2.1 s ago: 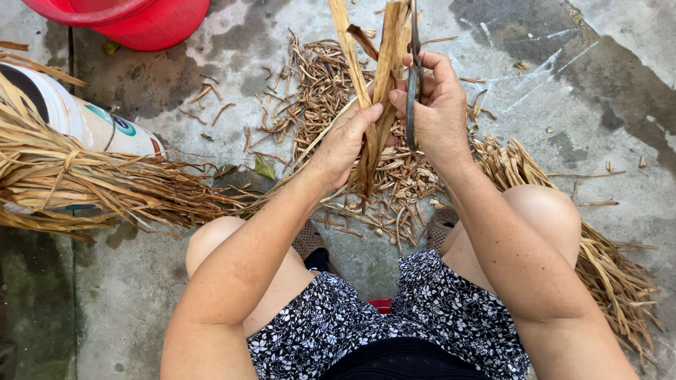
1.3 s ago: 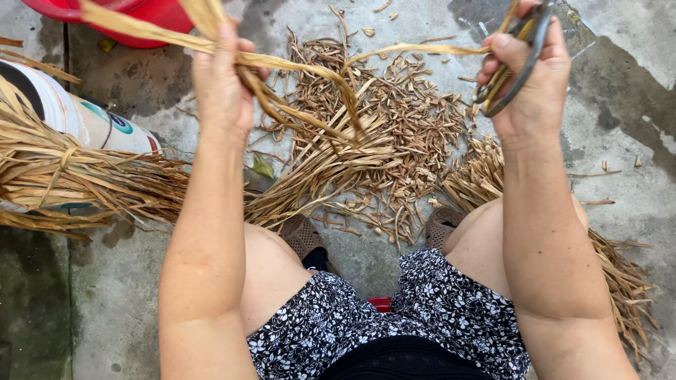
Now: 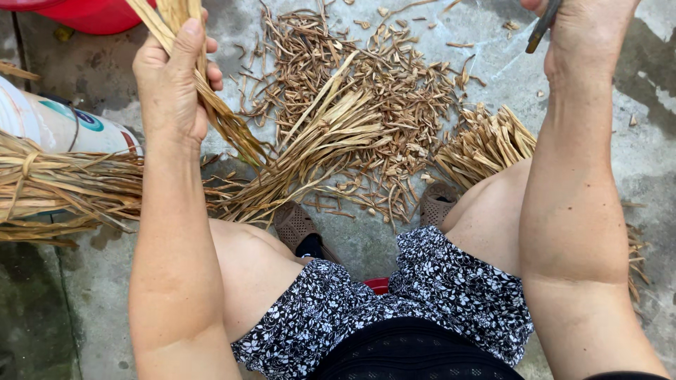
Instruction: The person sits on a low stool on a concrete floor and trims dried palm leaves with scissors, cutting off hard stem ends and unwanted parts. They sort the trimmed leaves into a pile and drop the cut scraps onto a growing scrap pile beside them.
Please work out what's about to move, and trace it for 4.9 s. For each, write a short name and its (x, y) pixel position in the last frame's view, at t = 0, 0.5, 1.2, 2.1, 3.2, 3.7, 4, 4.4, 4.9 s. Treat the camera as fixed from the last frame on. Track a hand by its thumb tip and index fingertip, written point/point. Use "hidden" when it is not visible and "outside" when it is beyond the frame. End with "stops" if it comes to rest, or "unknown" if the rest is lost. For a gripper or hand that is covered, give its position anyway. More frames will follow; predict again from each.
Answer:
metal scissors: (563, 28) (543, 38) (437, 40) (402, 62) (415, 65) (449, 36) (440, 27) (415, 37) (472, 23)
bunch of dried palm leaves: (192, 63) (284, 87) (359, 90) (317, 75) (306, 86) (314, 82) (339, 91) (339, 98) (337, 104)
left hand: (190, 21)/(200, 22) (300, 67)/(301, 68) (369, 107)/(378, 101) (341, 89)/(340, 72) (329, 95)/(338, 94) (325, 87)/(345, 100) (346, 105)/(351, 129) (354, 114)/(371, 111) (352, 117)/(352, 132)

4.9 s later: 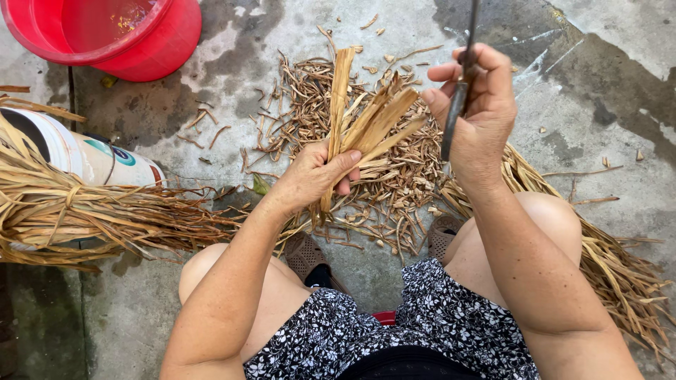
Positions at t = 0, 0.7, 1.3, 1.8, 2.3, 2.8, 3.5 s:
metal scissors: (464, 74) (459, 68) (408, 112) (418, 103) (406, 122) (434, 105) (395, 102)
bunch of dried palm leaves: (344, 142) (339, 132) (319, 122) (317, 120) (332, 138) (340, 141) (355, 149)
left hand: (358, 154)/(359, 168) (356, 145)/(362, 142) (332, 121)/(341, 126) (335, 123)/(335, 132) (355, 163)/(350, 146) (357, 161)/(352, 136) (367, 163)/(375, 152)
right hand: (418, 92)/(452, 58) (416, 102)/(435, 64) (383, 132)/(397, 93) (396, 130)/(404, 109) (398, 152)/(402, 112) (407, 134)/(415, 96) (383, 140)/(385, 104)

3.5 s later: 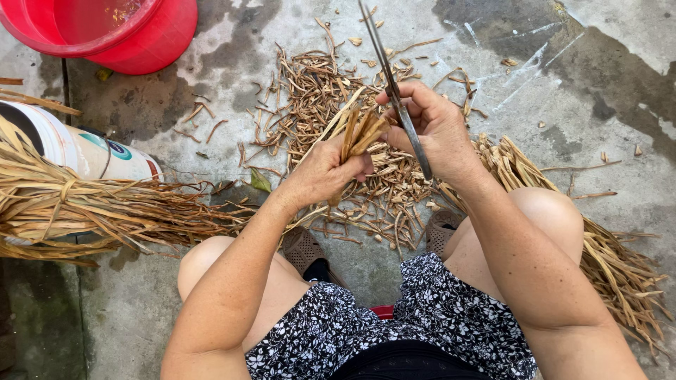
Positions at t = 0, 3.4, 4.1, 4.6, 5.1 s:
metal scissors: (395, 95) hidden (437, 106) (402, 146) (366, 159)
bunch of dried palm leaves: (354, 142) (344, 154) (367, 126) (150, 81) (147, 97)
left hand: (366, 157)/(375, 146) (374, 95)/(377, 108) (386, 93)/(387, 97) (82, 61)/(98, 64) (52, 87)/(60, 77)

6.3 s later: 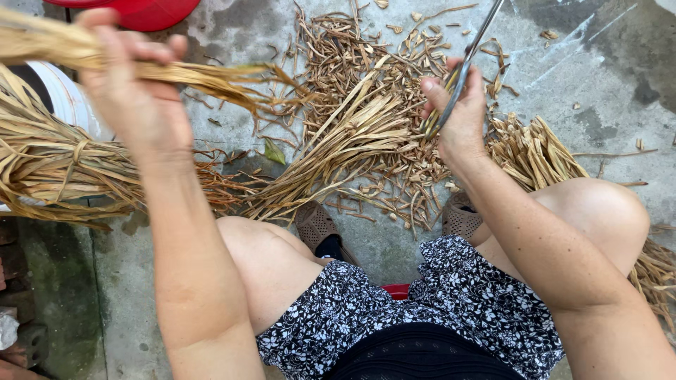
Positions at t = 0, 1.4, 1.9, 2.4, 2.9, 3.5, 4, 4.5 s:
metal scissors: (464, 65) hidden (524, 156) (640, 90) (413, 85) (421, 70) (414, 65) (441, 25)
bunch of dried palm leaves: hidden hidden hidden hidden hidden (328, 145) (316, 134) (327, 77)
left hand: (114, 36)/(122, 27) (332, 115)/(338, 85) (322, 111)/(325, 90) (296, 123)/(292, 117) (337, 146)/(324, 130) (332, 141)/(328, 131) (327, 127)/(319, 119) (341, 91)/(339, 86)

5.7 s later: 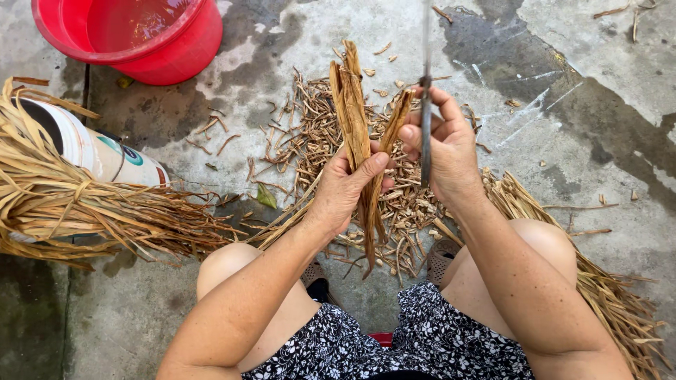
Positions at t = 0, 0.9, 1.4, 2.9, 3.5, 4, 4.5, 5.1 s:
metal scissors: (426, 90) (402, 125) (375, 142) (382, 146) (417, 105) (433, 89) (421, 107) (425, 104)
bunch of dried palm leaves: (364, 153) (336, 142) (335, 138) (344, 142) (371, 144) (395, 145) (379, 158) (355, 149)
left hand: (381, 157)/(381, 151) (346, 133)/(353, 119) (341, 130)/(353, 123) (357, 137)/(361, 131) (390, 141)/(392, 133) (410, 144)/(413, 127) (394, 161)/(391, 137) (378, 151)/(375, 144)
right hand: (402, 129)/(416, 91) (379, 159)/(391, 114) (355, 178)/(378, 127) (362, 169)/(372, 143) (391, 139)/(403, 109) (412, 117)/(427, 91) (384, 138)/(408, 103) (392, 133)/(409, 100)

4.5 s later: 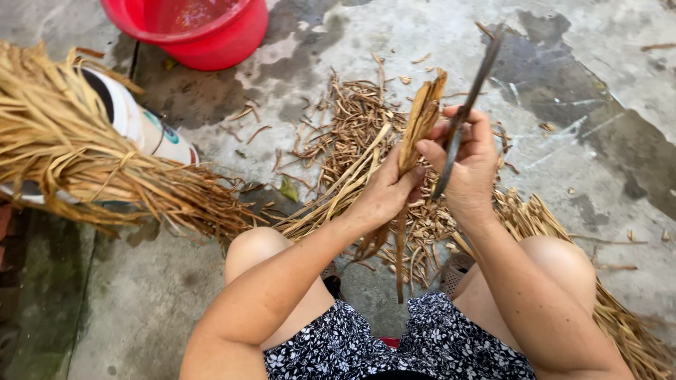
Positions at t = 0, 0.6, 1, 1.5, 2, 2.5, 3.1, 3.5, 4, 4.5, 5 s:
metal scissors: (461, 118) (465, 116) (449, 134) (448, 149) (457, 125) (464, 120) (431, 133) (415, 134) (410, 133) (436, 124) (445, 120)
bunch of dried palm leaves: (410, 164) (388, 153) (370, 142) (361, 143) (393, 160) (390, 155) (367, 141) (372, 142) (370, 143) (377, 144) (384, 149)
left hand: (424, 169)/(424, 146) (411, 157)/(407, 150) (391, 146)/(389, 139) (383, 149)/(383, 140) (408, 165)/(410, 147) (403, 153)/(405, 149) (379, 132)/(380, 125) (385, 135)/(385, 129) (381, 133)/(382, 131) (386, 136)/(390, 139) (401, 150)/(395, 146)
right hand: (419, 144)/(448, 113) (428, 140)/(449, 111) (431, 160)/(435, 125) (435, 171)/(436, 151) (421, 154)/(442, 123) (427, 143)/(446, 114) (399, 166)/(435, 124) (387, 171)/(425, 132) (389, 163)/(418, 134) (412, 139)/(422, 126) (412, 150)/(429, 120)

